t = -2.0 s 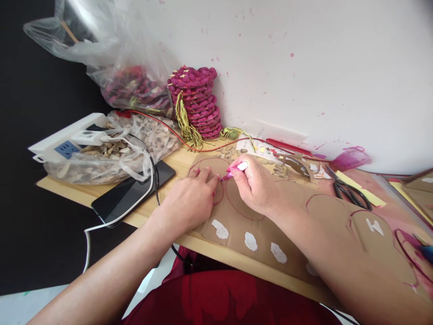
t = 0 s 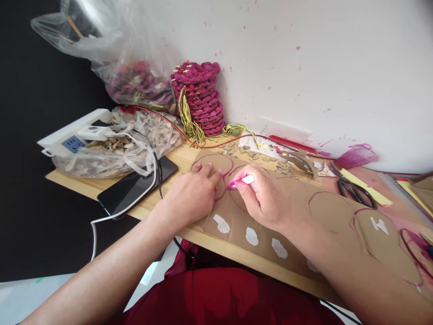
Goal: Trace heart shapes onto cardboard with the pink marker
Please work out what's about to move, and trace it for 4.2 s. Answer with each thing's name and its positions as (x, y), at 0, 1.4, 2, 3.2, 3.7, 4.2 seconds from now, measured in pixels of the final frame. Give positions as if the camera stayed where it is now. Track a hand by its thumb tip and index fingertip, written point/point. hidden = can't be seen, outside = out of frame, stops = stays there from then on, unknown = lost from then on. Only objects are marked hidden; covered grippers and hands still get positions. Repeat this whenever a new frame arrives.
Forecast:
pink marker: (242, 181) (240, 191) (238, 193) (235, 193) (219, 192) (220, 198)
left hand: (212, 184)/(220, 174) (213, 185)/(219, 174) (212, 183)/(214, 179) (210, 180)/(208, 185) (208, 182)/(206, 184) (207, 180)/(204, 183)
right hand: (238, 178)/(236, 186) (237, 190)/(234, 195) (236, 191)/(232, 195) (233, 190)/(230, 194) (215, 194)/(213, 197) (214, 198)/(213, 201)

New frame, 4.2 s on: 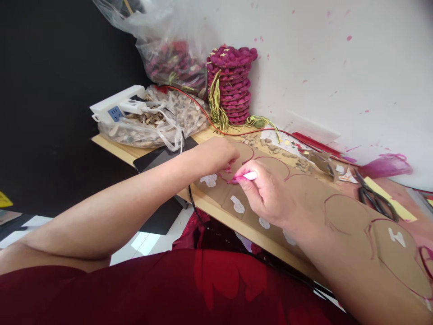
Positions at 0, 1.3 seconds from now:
pink marker: (244, 178) (262, 174)
right hand: (238, 177)/(237, 180) (260, 172)/(256, 177)

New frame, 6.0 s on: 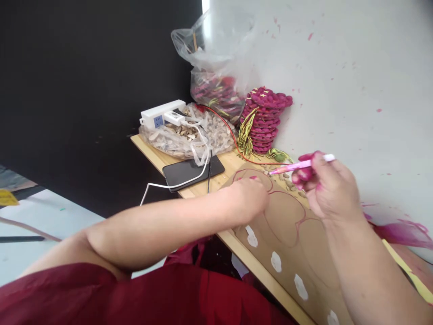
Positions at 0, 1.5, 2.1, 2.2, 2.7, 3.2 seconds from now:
pink marker: (302, 164) (235, 157) (232, 165) (232, 163) (241, 152) (235, 161)
right hand: (313, 149)/(303, 160) (231, 151)/(235, 158) (226, 160)/(229, 167) (227, 157)/(231, 164) (236, 149)/(239, 155) (231, 156)/(233, 162)

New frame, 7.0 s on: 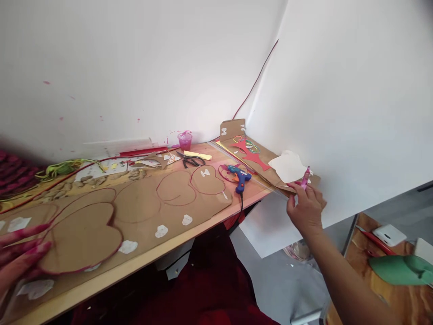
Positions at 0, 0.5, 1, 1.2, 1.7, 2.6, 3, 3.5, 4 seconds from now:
pink marker: (306, 178) (275, 185) (242, 193) (218, 197) (197, 197) (193, 208) (187, 206) (189, 191) (208, 159)
cardboard heart template: hidden (97, 249) (5, 261) outside outside outside outside (89, 318) (94, 265)
cardboard sheet with heart outlines and white patches: (135, 215) (135, 215) (135, 215) (135, 215) (141, 211) (136, 209) (137, 206) (140, 194) (98, 171)
cardboard stack topped with paper cutouts: (260, 159) (245, 165) (206, 178) stops

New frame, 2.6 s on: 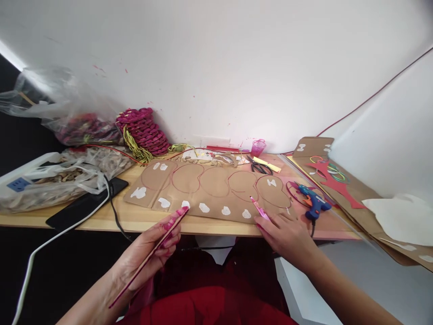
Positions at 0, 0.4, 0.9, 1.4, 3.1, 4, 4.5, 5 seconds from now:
pink marker: (260, 209) (255, 205) (260, 193) (302, 171) (418, 249) outside outside outside
cardboard heart template: (149, 257) (163, 271) (180, 247) (189, 215) hidden (209, 186) stops
cardboard sheet with heart outlines and white patches: (214, 190) (215, 188) (218, 180) (204, 155) hidden (356, 209) (381, 217) hidden
cardboard stack topped with paper cutouts: (345, 191) (345, 191) (345, 191) (345, 191) (364, 194) (377, 184) (382, 182) (386, 182)
left hand: (177, 224)/(180, 218) (188, 232)/(196, 222) (194, 215)/(194, 199) (190, 190)/(189, 181) unknown
right hand: (264, 223)/(257, 219) (259, 220)/(251, 215) (257, 212)/(254, 201) (288, 181)/(284, 173) (398, 251)/(394, 249) outside outside outside

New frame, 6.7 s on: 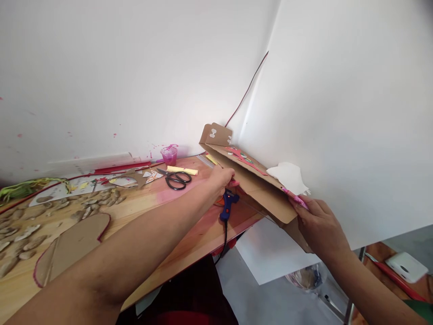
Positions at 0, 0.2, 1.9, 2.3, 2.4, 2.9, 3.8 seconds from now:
pink marker: (295, 199) (293, 200) (278, 197) (263, 191) (255, 188) (228, 177) (112, 195)
cardboard heart template: (71, 247) (71, 247) hidden hidden hidden hidden (66, 258)
plain cardboard sheet with flaps: (257, 188) (252, 192) hidden outside outside hidden hidden
cardboard stack topped with paper cutouts: (260, 171) (259, 172) (248, 182) (237, 184) (230, 184) (200, 188) (200, 188)
right hand: (303, 209)/(292, 198) (303, 213)/(288, 200) (277, 211)/(277, 216) unknown

